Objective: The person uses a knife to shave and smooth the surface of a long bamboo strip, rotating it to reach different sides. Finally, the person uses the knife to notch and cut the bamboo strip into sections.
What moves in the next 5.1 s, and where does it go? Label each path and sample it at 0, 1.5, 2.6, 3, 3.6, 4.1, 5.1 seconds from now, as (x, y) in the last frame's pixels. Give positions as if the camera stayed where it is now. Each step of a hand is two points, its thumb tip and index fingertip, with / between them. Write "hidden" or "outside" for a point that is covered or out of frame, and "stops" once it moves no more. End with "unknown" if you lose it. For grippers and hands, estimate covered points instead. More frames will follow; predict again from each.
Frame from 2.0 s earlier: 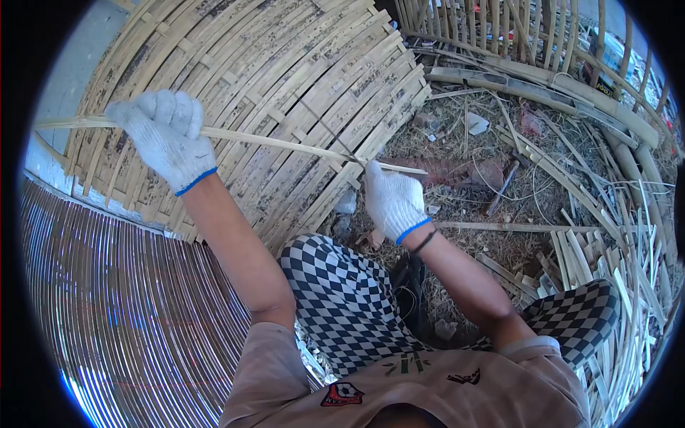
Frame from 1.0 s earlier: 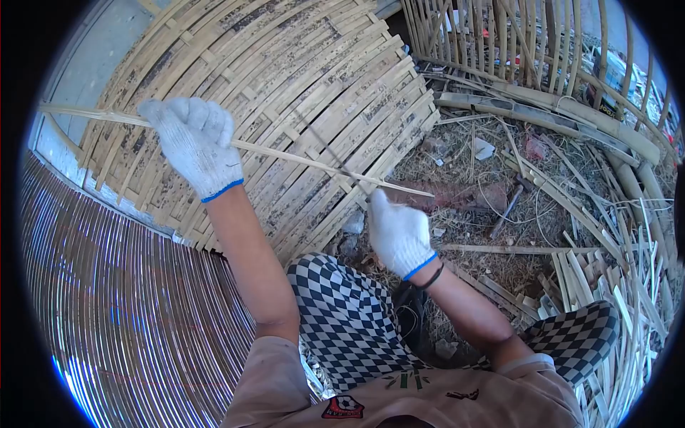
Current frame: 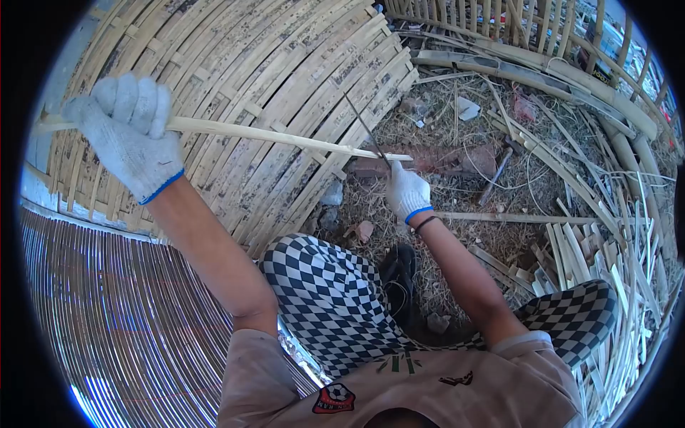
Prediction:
long pale bamboo strip: (193, 125) (198, 125) (217, 228) (220, 225) (202, 192) (202, 185) (194, 177)
long-bladed knife: (372, 138) (406, 162) (302, 150) (338, 144) (338, 144) (342, 146) (291, 152)
left hand: (72, 99)/(112, 124) (73, 102)/(111, 131) (58, 295)/(119, 255) (60, 296)/(123, 254) (59, 244)/(116, 222) (64, 233)/(115, 215) (66, 216)/(116, 212)
right hand: (389, 177)/(392, 174) (410, 189)/(414, 187) (338, 209)/(350, 204) (364, 192)/(371, 188) (365, 195)/(371, 188) (366, 186)/(373, 180) (334, 199)/(342, 191)

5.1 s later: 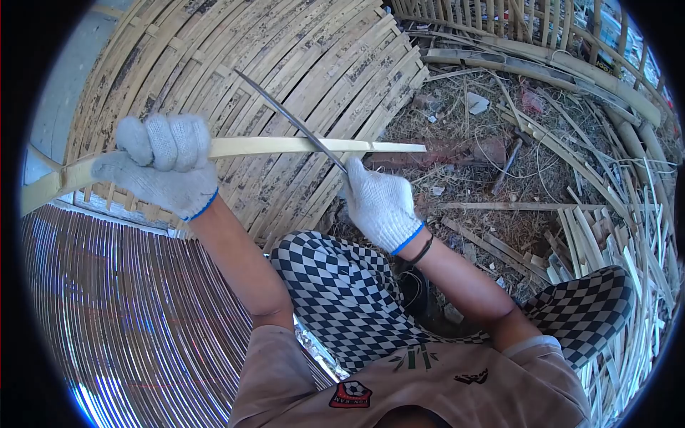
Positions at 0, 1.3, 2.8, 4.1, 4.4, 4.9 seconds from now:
long pale bamboo strip: (223, 147) (221, 134) (211, 130) (247, 71) (225, 74) (223, 79)
long-bladed knife: (310, 136) (401, 150) (420, 155) (406, 155) (395, 145) (403, 158)
left hand: (91, 177)/(145, 172) (93, 155)/(144, 153) (100, 135)/(145, 144) (278, 76)/(294, 78) (240, 77)/(259, 84) (235, 72)/(257, 93)
right hand: (352, 180)/(359, 172) (410, 167)/(412, 163) (424, 173)/(427, 171) (404, 180)/(403, 183) (394, 171)/(394, 176) (391, 190)/(409, 180)

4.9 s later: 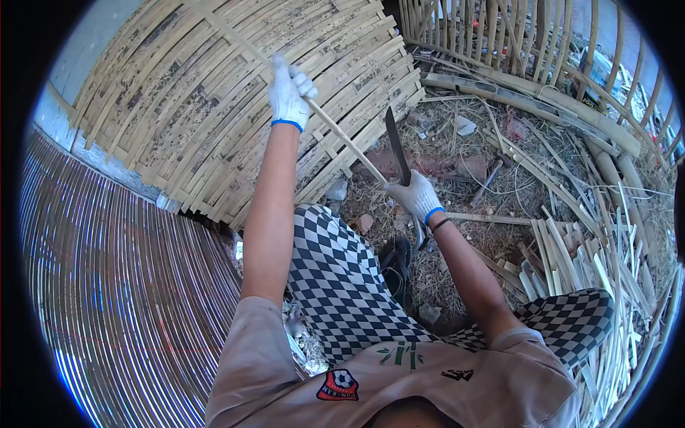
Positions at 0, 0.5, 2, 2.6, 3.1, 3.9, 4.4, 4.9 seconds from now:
long pale bamboo strip: (262, 58) (265, 42) (284, 30) (266, 28) (255, 8) outside (289, 11) (282, 39)
long-bladed knife: (401, 160) (406, 157) (398, 127) (377, 81) (349, 53) (324, 12) (335, 18) (381, 122)
left hand: (275, 54)/(290, 78) (270, 50)/(291, 55) (294, 33)/(318, 44) outside outside outside unknown
right hand: (389, 186)/(404, 181) (400, 180)/(407, 178) (402, 146)/(407, 155) (394, 112)/(398, 113) (359, 73)/(369, 76) (326, 31)/(344, 39) (339, 39)/(355, 51) (385, 141)/(390, 142)

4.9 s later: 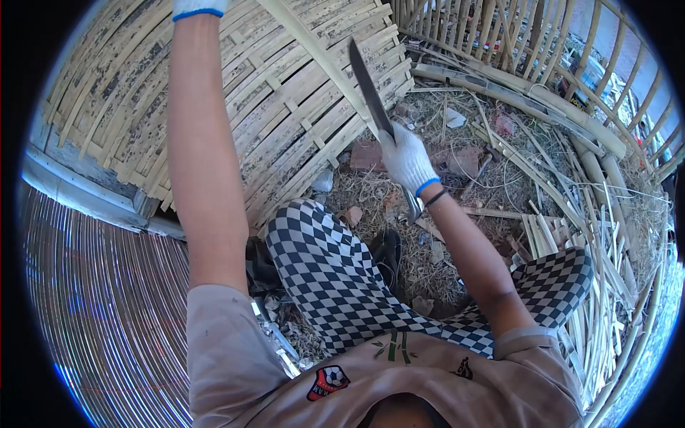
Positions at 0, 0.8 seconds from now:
long-bladed knife: (379, 112) (404, 194)
right hand: (383, 132)/(386, 134) (365, 207)/(365, 203)

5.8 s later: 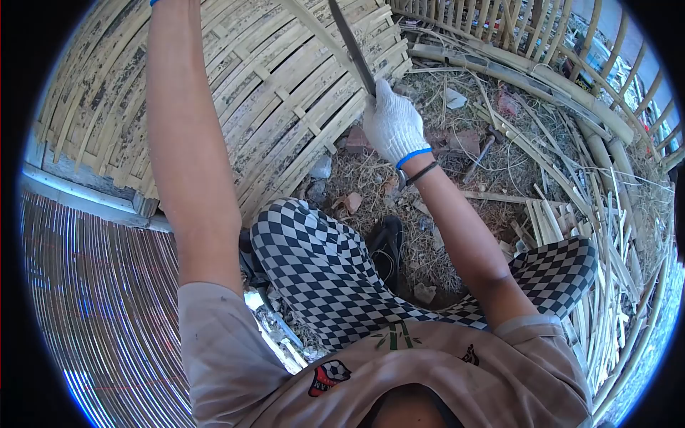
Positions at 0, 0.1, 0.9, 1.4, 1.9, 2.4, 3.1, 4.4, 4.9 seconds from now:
long pale bamboo strip: hidden hidden (234, 2) (247, 2) (237, 7) outside outside outside (287, 26)
long-bladed knife: hidden hidden (390, 110) (412, 149) (375, 104) (416, 159) (418, 178) stops

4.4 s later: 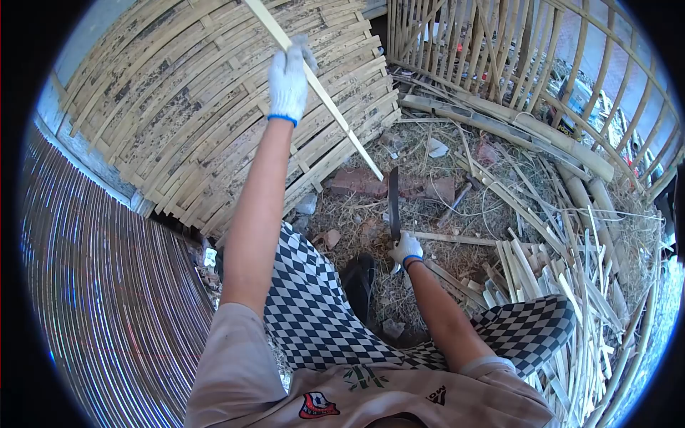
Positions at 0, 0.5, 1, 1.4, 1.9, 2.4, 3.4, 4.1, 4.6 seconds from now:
long pale bamboo strip: (280, 36) (290, 70) (320, 89) (318, 99) (311, 97) (307, 102) (280, 81) (279, 79) (284, 75)
long-bladed knife: (395, 219) (397, 219) (372, 173) (331, 109) (333, 116) (331, 127) (339, 134) (372, 167) (366, 170)
left hand: (295, 44)/(306, 41) (308, 84)/(305, 82) (324, 74)/(316, 83) (317, 77)/(311, 76) (310, 80)/(303, 83) (305, 80)/(302, 83) (298, 89)/(297, 90) (298, 87)/(298, 88) (299, 82)/(299, 83)
right hand: (389, 249)/(403, 236) (390, 238)/(395, 236) (378, 191)/(376, 193) (337, 131)/(346, 130) (337, 141)/(346, 140) (337, 150)/(346, 150) (344, 170)/(350, 166) (368, 184)/(373, 180) (369, 195)/(374, 188)

